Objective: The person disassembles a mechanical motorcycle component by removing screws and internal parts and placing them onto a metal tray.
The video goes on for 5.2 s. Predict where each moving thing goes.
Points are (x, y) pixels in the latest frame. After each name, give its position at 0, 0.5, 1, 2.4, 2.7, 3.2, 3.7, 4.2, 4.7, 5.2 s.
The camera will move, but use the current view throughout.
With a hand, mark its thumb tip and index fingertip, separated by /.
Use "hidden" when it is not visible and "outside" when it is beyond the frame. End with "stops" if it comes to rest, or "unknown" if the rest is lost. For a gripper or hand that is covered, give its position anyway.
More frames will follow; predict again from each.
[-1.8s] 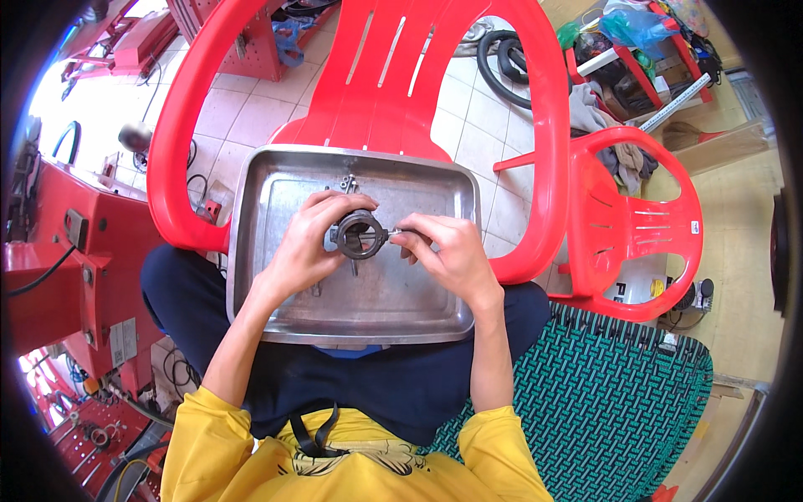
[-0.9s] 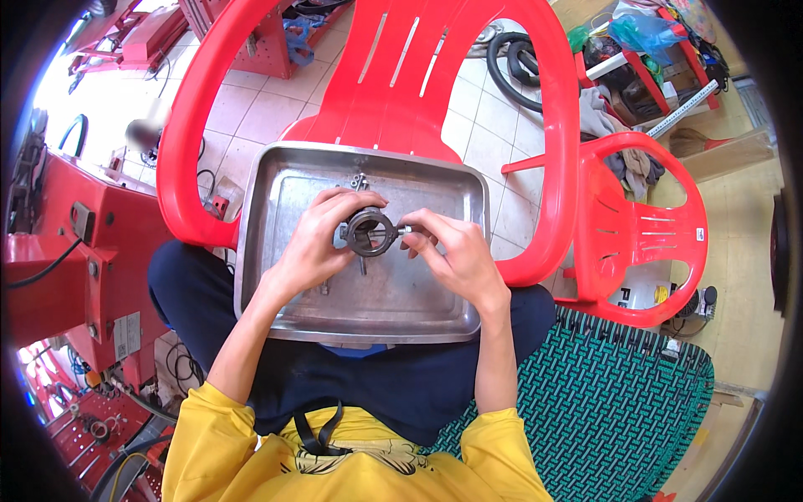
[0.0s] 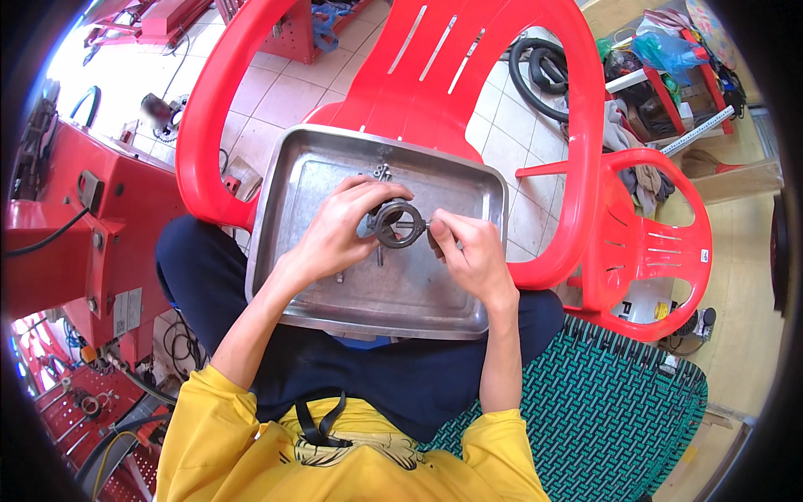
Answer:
cylindrical metal puller with sprocket end: (397, 223) (389, 222) (389, 222) (364, 186) (333, 194) (329, 190) (355, 199) (365, 198) (382, 191) (382, 202)
silver hex bolt: (422, 225) (415, 226) (416, 225) (391, 149) (367, 147) (347, 143) (355, 155) (349, 165) (344, 175) (342, 201)
silver hex bolt: (380, 256) (380, 256) (380, 256) (380, 256) (380, 256) (383, 251) (425, 189) (433, 184) (441, 192) (443, 204)
left hand: (382, 233)/(406, 196) (383, 232)/(403, 197) (377, 233)/(405, 196) (381, 203)/(368, 171) (348, 173)/(356, 171) (326, 163)/(347, 180) (370, 185)/(376, 180) (341, 158)/(378, 174) (390, 223)/(385, 169) (392, 240)/(389, 172)
right hand: (426, 229)/(432, 228) (420, 230)/(429, 231) (420, 229)/(426, 225) (410, 214)/(421, 218) (367, 243)/(401, 240) (379, 242)/(395, 240) (429, 196)/(429, 191) (429, 201)/(433, 187) (450, 204)/(448, 192) (431, 210)/(441, 199)

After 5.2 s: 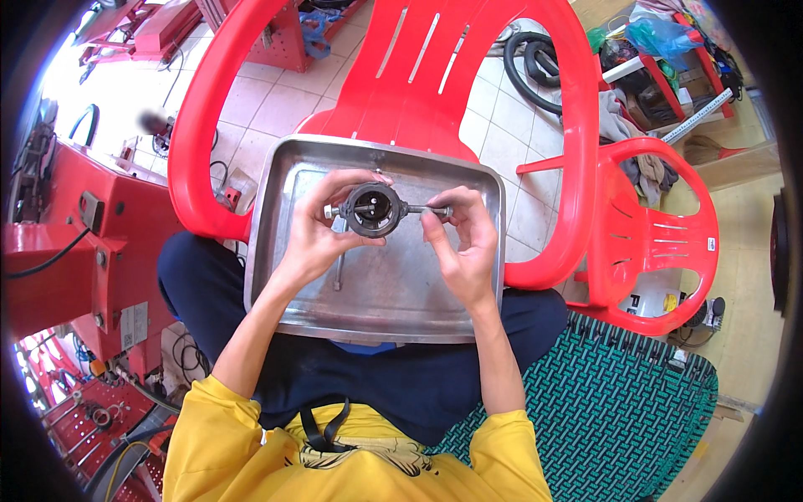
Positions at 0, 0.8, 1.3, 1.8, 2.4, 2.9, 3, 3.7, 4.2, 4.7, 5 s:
silver hex bolt: (429, 210) (426, 221) (435, 217) (429, 208) (430, 221) (428, 215) (429, 218) (430, 221) stops
right hand: (422, 215)/(431, 204) (423, 213)/(435, 217) (425, 211)/(431, 212) (432, 206)/(436, 206) (449, 201)/(441, 225) (439, 214)/(438, 218) (435, 217)/(436, 221) (436, 222)/(440, 216) (430, 226)/(439, 225) stops

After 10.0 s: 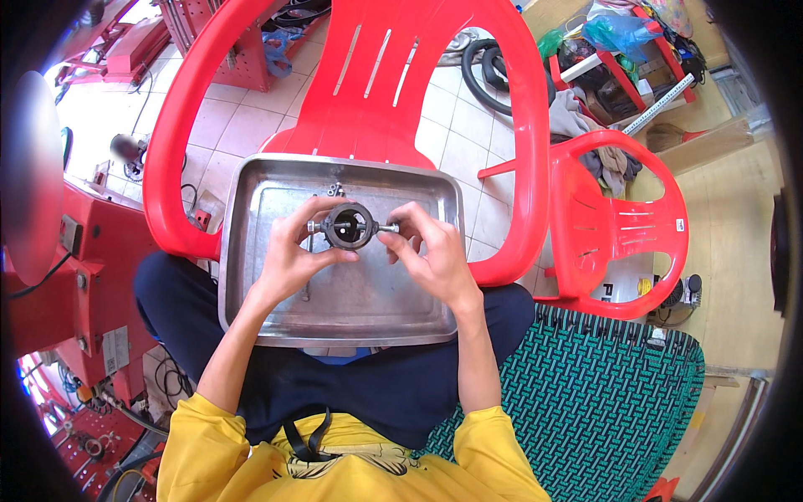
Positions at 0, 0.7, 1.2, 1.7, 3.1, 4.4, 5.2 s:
cylindrical metal puller with sprocket end: (348, 226) (350, 233) (359, 234) (359, 235) (360, 251) (266, 208) (290, 209)
silver hex bolt: (314, 227) (316, 233) (328, 232) (327, 234) (323, 249) hidden hidden
silver hex bolt: (389, 227) (387, 234) (392, 238) (398, 234) (392, 251) (271, 153) (295, 155)
small silver screw: hidden hidden hidden hidden (331, 197) (340, 196) (356, 205)
left hand: (356, 260)/(352, 203) (358, 259)/(353, 205) (362, 265)/(359, 216) (369, 263)/(359, 209) (363, 274)/(363, 220) (238, 171)/(283, 180) (255, 172)/(303, 190)
right hand: (386, 225)/(392, 235) (389, 226)/(389, 237) (404, 236)/(397, 239) (403, 221)/(402, 239) (396, 245)/(398, 266) (341, 203)/(366, 197) (356, 202)/(367, 200)

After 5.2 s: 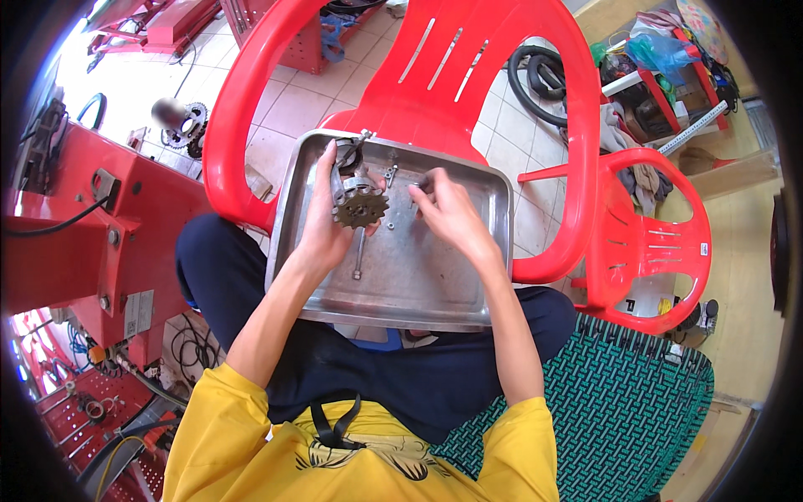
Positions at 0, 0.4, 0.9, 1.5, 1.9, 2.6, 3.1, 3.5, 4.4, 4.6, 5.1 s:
cylindrical metal puller with sprocket end: (355, 186) (361, 186) (341, 182) (346, 185) (346, 187) (343, 184) (346, 179) (354, 168) (360, 170) (368, 172) (385, 189)
silver hex bolt: (365, 134) (363, 145) (353, 140) (356, 143) (357, 143) (350, 143) (345, 135) (335, 123) (340, 122) (346, 123) (349, 155)
long steel bolt: (361, 245) (361, 245) (361, 245) (361, 245) (361, 245) (370, 227) (421, 207) (463, 202) (459, 217) (455, 218) (465, 219)
small silver screw: (417, 191) (421, 216) (415, 224) hidden hidden (484, 200) stops
left hand: (323, 145)/(370, 169) (344, 151)/(379, 174) (329, 143)/(357, 161) (335, 146)/(361, 164) (337, 149)/(360, 168) (328, 146)/(352, 161) (329, 144)/(362, 158) (338, 152)/(351, 141) (347, 162)/(364, 146) (360, 169)/(372, 147) (377, 211)/(382, 150)
right hand: (415, 188)/(424, 188) (417, 222)/(428, 209) (413, 230)/(423, 216) (438, 215)/(450, 199) (472, 201)/(479, 185) (355, 232)/(373, 230) (414, 214)/(415, 218) (459, 213)/(464, 211) (456, 226)/(463, 221) (454, 225)/(460, 225) (450, 220)/(459, 218)

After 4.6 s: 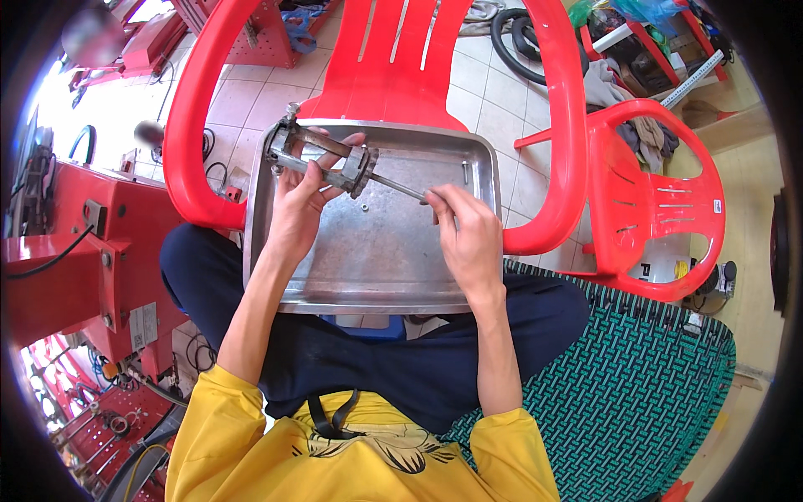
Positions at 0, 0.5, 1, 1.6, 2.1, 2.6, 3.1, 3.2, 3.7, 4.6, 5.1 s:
cylindrical metal puller with sprocket end: (322, 157) (336, 171) (337, 193) (342, 212) (350, 216) (343, 205) (341, 198) (340, 197) (341, 200) (351, 200) (343, 190)
silver hex bolt: (292, 112) (294, 144) (319, 199) (360, 231) (375, 236) (366, 216) (361, 202) (360, 200) (355, 204) (368, 204) (342, 182)
long steel bolt: (408, 191) (418, 191) (433, 194) hidden hidden hidden hidden hidden (420, 196) hidden hidden
left hand: (310, 156)/(326, 130) (324, 196)/(333, 132) (338, 243)/(345, 154) (354, 266)/(362, 185) (364, 272)/(365, 198) (359, 261)/(365, 182) (356, 255)/(353, 172) (356, 254)/(353, 171) (355, 261)/(352, 175) (363, 255)/(361, 169) (350, 233)/(348, 149)
right hand: (427, 199)/(435, 198) (421, 194)/(431, 190) (424, 189)/(428, 192) (415, 189)/(415, 197) (419, 196)/(423, 202) (421, 190)/(419, 198) (408, 205)/(413, 205) (406, 203)/(412, 202) (414, 190)/(417, 198) (419, 185)/(417, 200) (413, 189)/(418, 198)

